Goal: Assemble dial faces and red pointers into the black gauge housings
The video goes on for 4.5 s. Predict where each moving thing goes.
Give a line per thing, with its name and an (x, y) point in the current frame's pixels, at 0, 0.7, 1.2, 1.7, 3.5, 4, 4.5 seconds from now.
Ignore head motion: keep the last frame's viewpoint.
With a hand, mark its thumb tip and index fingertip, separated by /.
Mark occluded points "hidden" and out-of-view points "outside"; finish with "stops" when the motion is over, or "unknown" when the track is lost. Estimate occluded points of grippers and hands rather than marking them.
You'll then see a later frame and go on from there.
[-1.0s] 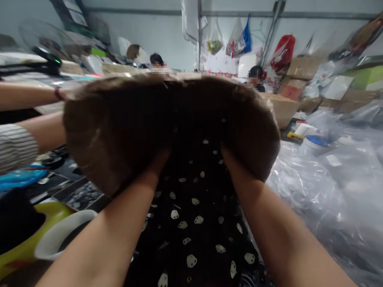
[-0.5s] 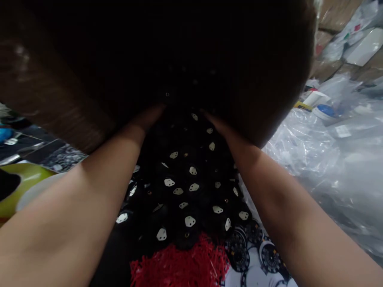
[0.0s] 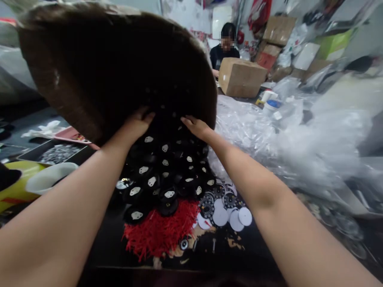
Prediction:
large brown cardboard box: (123, 72) (157, 90) stops
plastic bag of clear covers: (248, 140) (248, 140) (248, 140) (245, 148) (244, 143) stops
left hand: (155, 110)/(149, 106) (187, 226)/(169, 200) unknown
right hand: (188, 116)/(188, 115) (207, 228)/(204, 202) (246, 189)/(240, 184) (271, 117)/(272, 105) (250, 144)/(248, 143) unknown

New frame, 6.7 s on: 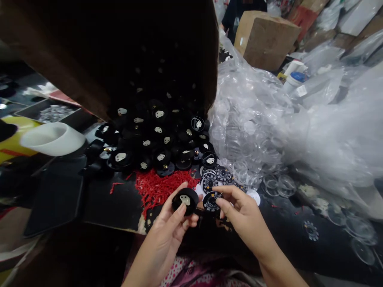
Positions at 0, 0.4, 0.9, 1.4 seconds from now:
black gauge housing: (185, 201) (190, 213) (205, 209) (210, 211)
black printed dial face: (212, 203) (218, 207) (210, 216) (214, 217)
left hand: (187, 199)/(187, 186) (177, 198)/(193, 198) (197, 210)/(203, 197) (205, 216)/(208, 200)
right hand: (217, 199)/(211, 192) (221, 200)/(223, 205) (220, 209)/(216, 211) (216, 207)/(223, 210)

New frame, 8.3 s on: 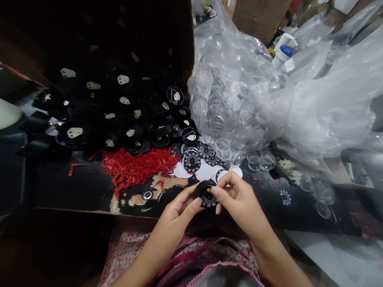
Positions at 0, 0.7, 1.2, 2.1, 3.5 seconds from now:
left hand: (202, 195)/(205, 184) (199, 197)/(202, 186) (203, 200)/(201, 192) (204, 199)/(203, 192) (204, 192)/(202, 178)
right hand: (212, 186)/(220, 190) (207, 188)/(214, 190) (207, 191)/(214, 194) (207, 191)/(214, 193) (211, 199)/(210, 190)

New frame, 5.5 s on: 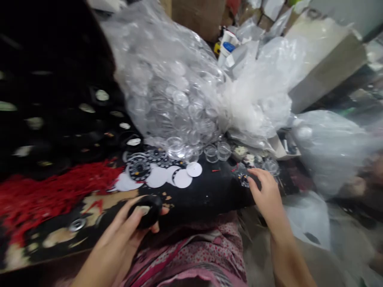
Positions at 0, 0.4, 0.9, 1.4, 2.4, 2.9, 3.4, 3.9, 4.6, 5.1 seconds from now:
black gauge housing: (147, 210) (128, 211) (135, 208) (138, 201) (137, 199) (139, 200) (130, 217) (14, 242) (62, 213) (76, 214)
black printed dial face: (194, 169) (193, 169) (196, 168) (195, 161) (161, 184) (135, 202) (128, 219) (9, 244) (58, 214) hidden
left hand: (147, 204)/(149, 197) (125, 207)/(135, 196) (117, 203)/(143, 192) (120, 203)/(144, 194) (122, 200)/(141, 188) (133, 203)/(140, 187) (132, 219)/(135, 202) (9, 242)/(27, 222) (59, 216)/(67, 196) (73, 222)/(75, 203)
right hand: (246, 178)/(243, 172) (192, 176)/(194, 165) (197, 173)/(199, 167) (203, 163)/(197, 155) (167, 183)/(163, 171) (146, 194)/(151, 196) (143, 211)/(134, 204) (97, 204)/(101, 203) (84, 218)/(93, 221) (93, 214)/(108, 215)

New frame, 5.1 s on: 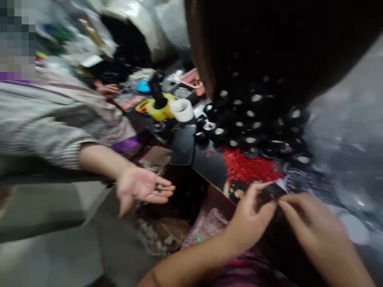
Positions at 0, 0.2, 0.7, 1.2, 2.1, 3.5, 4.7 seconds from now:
black gauge housing: (272, 195) (260, 198) (263, 207) (277, 199) (290, 199) (201, 122) hidden
black gauge housing: (220, 134) (220, 134) (220, 134) (220, 134) (220, 134) (220, 134) (262, 194)
left hand: (272, 200)/(271, 186) (268, 203)/(266, 189) (266, 213)/(270, 193) (274, 202)/(272, 190) (282, 191)/(291, 193) (223, 134)/(215, 119) (256, 180)/(269, 185)
right hand: (278, 202)/(276, 206) (274, 207)/(274, 208) (272, 211)/(273, 219) (287, 205)/(282, 206) (341, 187)/(331, 178) (362, 282)/outside (314, 180)/(306, 181)

